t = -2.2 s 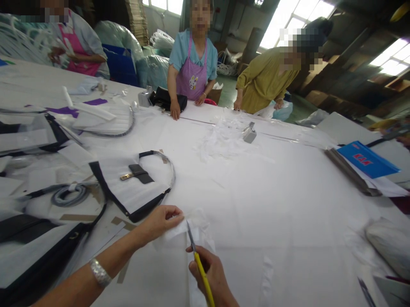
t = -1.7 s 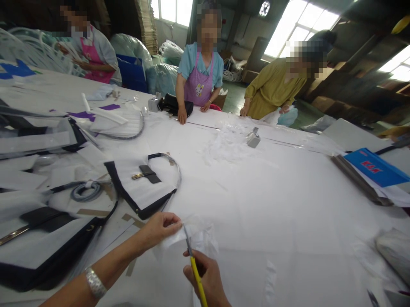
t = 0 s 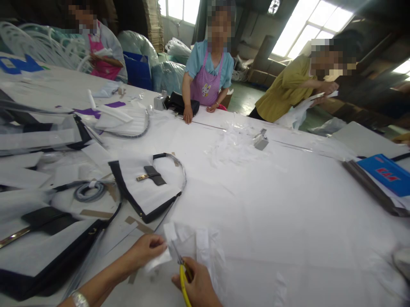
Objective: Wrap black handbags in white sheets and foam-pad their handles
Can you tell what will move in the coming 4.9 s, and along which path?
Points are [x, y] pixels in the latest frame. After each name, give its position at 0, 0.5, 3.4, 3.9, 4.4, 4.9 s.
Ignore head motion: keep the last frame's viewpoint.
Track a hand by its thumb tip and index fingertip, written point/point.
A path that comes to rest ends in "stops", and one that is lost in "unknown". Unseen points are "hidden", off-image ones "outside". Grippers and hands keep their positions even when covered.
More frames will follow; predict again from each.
yellow-handled scissors: [182, 269] [234, 264] [242, 272] [246, 255] [231, 262] [231, 262]
short white wrapping strip: [158, 259] [145, 295] hidden hidden outside outside
left hand: [171, 244]/[163, 252] [162, 272]/[157, 278] unknown
right hand: [175, 280]/[178, 267] [239, 275]/[238, 256] [227, 252]/[232, 253] [244, 230]/[245, 235] [232, 243]/[234, 224] outside

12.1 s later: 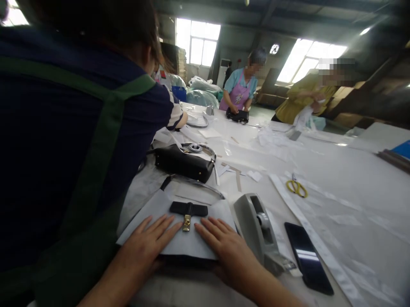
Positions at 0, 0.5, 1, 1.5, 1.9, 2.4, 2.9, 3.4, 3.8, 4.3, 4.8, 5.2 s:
left hand: [151, 250]/[182, 224] [159, 242]/[183, 229] [159, 245]/[181, 229] [174, 254]/[175, 235] [173, 253]/[173, 232] [190, 226]/[192, 207] [190, 225]/[190, 207] unknown
right hand: [215, 262]/[196, 226] [214, 250]/[196, 229] [212, 241]/[198, 229] [201, 263]/[199, 236] [181, 234]/[184, 208] [185, 233]/[188, 205] [196, 241]/[200, 213] [193, 277]/[188, 252] outside/[188, 269] outside/[189, 267] [199, 306]/[189, 288] outside/[192, 270]

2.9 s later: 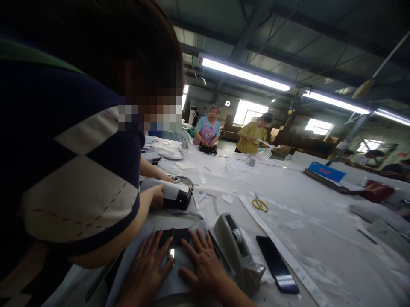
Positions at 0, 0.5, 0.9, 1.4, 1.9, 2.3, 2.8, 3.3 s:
right hand: [181, 272]/[182, 241] outside/[173, 289] outside/[175, 300] outside/[175, 300] outside outside/[178, 305] outside outside/[180, 303]

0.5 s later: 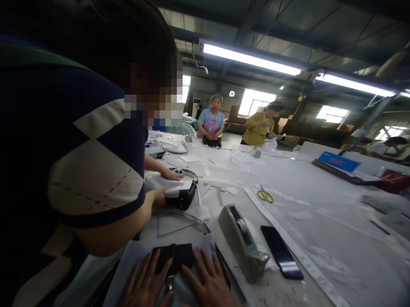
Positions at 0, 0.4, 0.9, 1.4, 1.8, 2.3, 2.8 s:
right hand: [188, 301]/[181, 270] outside/[184, 279] outside/[184, 279] outside/[186, 300] outside/[187, 283] outside/[187, 289] outside/[189, 282]

